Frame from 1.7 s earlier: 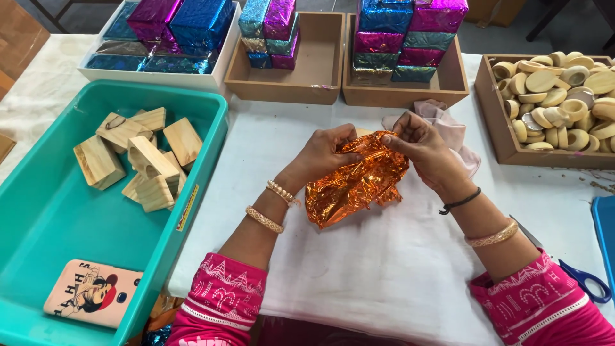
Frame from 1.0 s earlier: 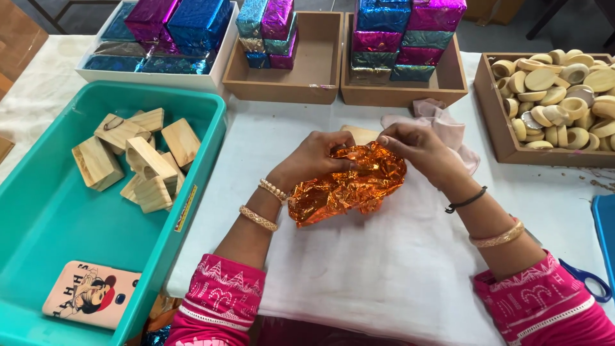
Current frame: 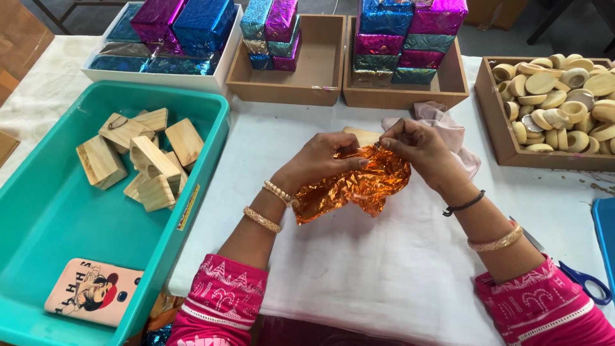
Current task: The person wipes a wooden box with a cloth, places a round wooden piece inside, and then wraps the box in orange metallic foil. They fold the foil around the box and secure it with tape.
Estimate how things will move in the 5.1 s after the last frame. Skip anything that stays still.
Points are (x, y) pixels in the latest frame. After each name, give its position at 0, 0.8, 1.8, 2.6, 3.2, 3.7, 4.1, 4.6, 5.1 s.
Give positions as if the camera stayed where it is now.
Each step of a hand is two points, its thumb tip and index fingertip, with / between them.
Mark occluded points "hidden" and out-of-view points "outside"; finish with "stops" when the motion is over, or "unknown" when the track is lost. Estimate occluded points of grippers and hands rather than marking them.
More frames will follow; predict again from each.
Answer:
orange metallic foil sheet: (354, 183) (340, 189) (347, 179) (345, 187) (359, 175) (359, 173) (361, 163) (368, 157) (367, 157)
left hand: (364, 165)/(354, 154) (356, 152)/(363, 138) (357, 151)/(355, 140) (360, 158)/(357, 149) (368, 148)/(355, 145) (361, 142)/(348, 140) (346, 137)/(330, 135) (339, 133)/(317, 139) (339, 128)/(342, 111)
right hand: (384, 144)/(382, 143) (377, 162)/(372, 161) (388, 140)/(389, 136) (373, 150)/(378, 148) (407, 119)/(405, 123) (403, 125)/(401, 127) (416, 116)/(421, 116) (425, 109)/(433, 113) (416, 117)/(425, 118)

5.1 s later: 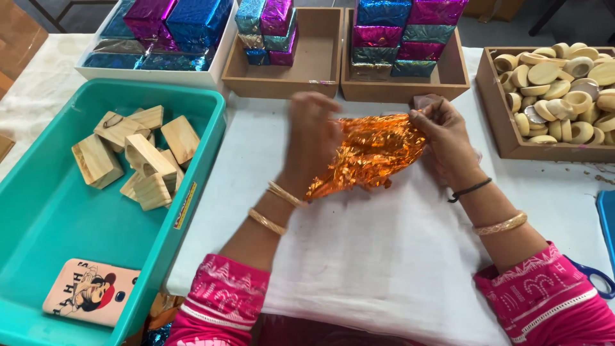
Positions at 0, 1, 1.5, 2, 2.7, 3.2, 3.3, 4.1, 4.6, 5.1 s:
orange metallic foil sheet: (366, 154) (345, 150) (346, 151) (355, 147) (362, 140) (354, 133) (353, 137) (359, 135) (363, 139) (358, 164)
left hand: (337, 125)/(339, 108) (384, 173)/(378, 126) (361, 141)/(369, 122) (365, 141)/(363, 117) (374, 153)/(369, 119) (354, 133)/(348, 116) (354, 132)/(348, 118) (353, 140)/(351, 112) (355, 144)/(353, 114) (294, 100)/(294, 95)
right hand: (415, 112)/(424, 114) (432, 106)/(424, 108) (397, 143)/(402, 120) (402, 137)/(409, 120) (425, 115)/(428, 109) (364, 162)/(369, 164) (364, 160)/(370, 168) (396, 158)/(397, 155) (397, 130)/(398, 137) (411, 126)/(406, 129)

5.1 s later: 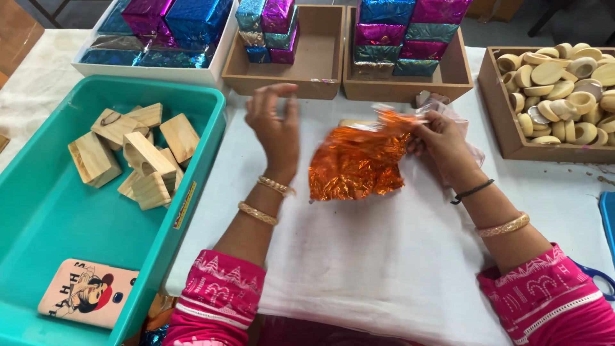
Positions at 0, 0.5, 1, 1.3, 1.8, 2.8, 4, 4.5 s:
orange metallic foil sheet: (359, 161) (416, 154) (391, 144) (388, 141) (408, 167) (410, 188) (411, 196) (413, 201)
left hand: (297, 96)/(296, 91) (438, 252)/(445, 239) (397, 196)/(406, 157) (385, 177)/(399, 168) (407, 228)/(411, 221) (405, 247)/(398, 241) (416, 289)/(414, 284) (415, 224)/(424, 203)
right hand: (413, 124)/(408, 127) (428, 120)/(417, 113) (422, 126)/(420, 115) (429, 117)/(419, 114) (433, 115)/(421, 114) (426, 139)/(418, 142) (417, 119)/(430, 120) (421, 116)/(430, 121)

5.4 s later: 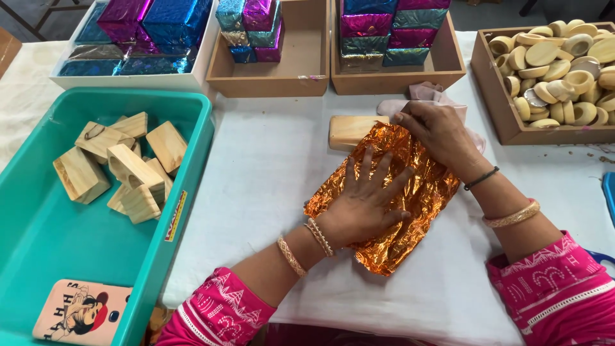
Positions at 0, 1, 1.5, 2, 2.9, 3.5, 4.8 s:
orange metallic foil sheet: (386, 192) (379, 190) (378, 189) (378, 191) (360, 188) (358, 193) (359, 194)
left hand: (409, 213)/(409, 167) (401, 209)/(398, 169) (399, 208)/(398, 169) (398, 208)/(399, 171) (389, 194)/(375, 169) (387, 194)/(379, 171) (390, 194)/(383, 165)
right hand: (398, 118)/(403, 121) (405, 110)/(406, 116) (407, 106)/(400, 122) (405, 109)/(401, 121) (422, 102)/(427, 103) (450, 52)/(463, 50) (369, 134)/(369, 123)

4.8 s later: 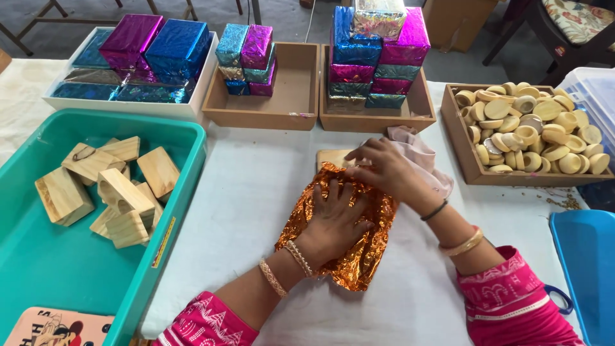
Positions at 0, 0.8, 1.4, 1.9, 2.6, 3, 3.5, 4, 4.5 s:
orange metallic foil sheet: (341, 224) (356, 220) (358, 219) (357, 223) (357, 222) (358, 219) (357, 219) (357, 211) (350, 206)
left hand: (370, 225)/(364, 197) (379, 234)/(386, 207) (381, 235)/(386, 206) (380, 235)/(385, 209) (380, 235)/(382, 204) (381, 234)/(384, 204) (380, 234)/(383, 205) (380, 232)/(380, 198) (376, 231)/(371, 195)
right hand: (351, 170)/(352, 160) (368, 163)/(361, 155) (370, 152)/(369, 147) (369, 165)/(370, 158) (363, 160)/(365, 150) (369, 145)/(371, 141) (366, 149)/(374, 141) (377, 160)/(391, 150) (381, 189)/(389, 175)

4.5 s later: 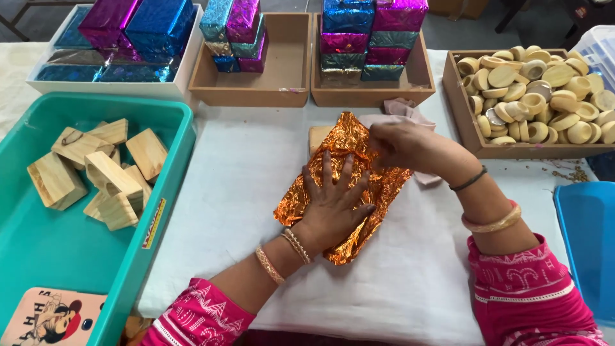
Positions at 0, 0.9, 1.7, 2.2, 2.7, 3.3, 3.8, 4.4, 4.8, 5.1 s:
orange metallic foil sheet: (344, 185) (346, 186) (351, 207) (346, 202) (350, 205) (388, 228) (411, 180) (391, 196) (362, 180) (361, 183)
left hand: (371, 209)/(367, 173) (310, 204)/(312, 170) (358, 211)/(368, 179) (355, 204)/(357, 163) (354, 199)/(355, 162) (339, 204)/(333, 215) (327, 201)/(322, 227) (387, 231)/(385, 200) (320, 163)/(332, 132) (332, 179)/(347, 159)
right hand: (376, 167)/(384, 152) (399, 207)/(389, 189) (403, 205)/(383, 175) (374, 222)/(361, 210) (381, 245)/(371, 240) (399, 178)/(406, 156) (392, 154)/(389, 129) (381, 175)/(385, 141) (392, 166)/(400, 153) (389, 170)/(403, 153)

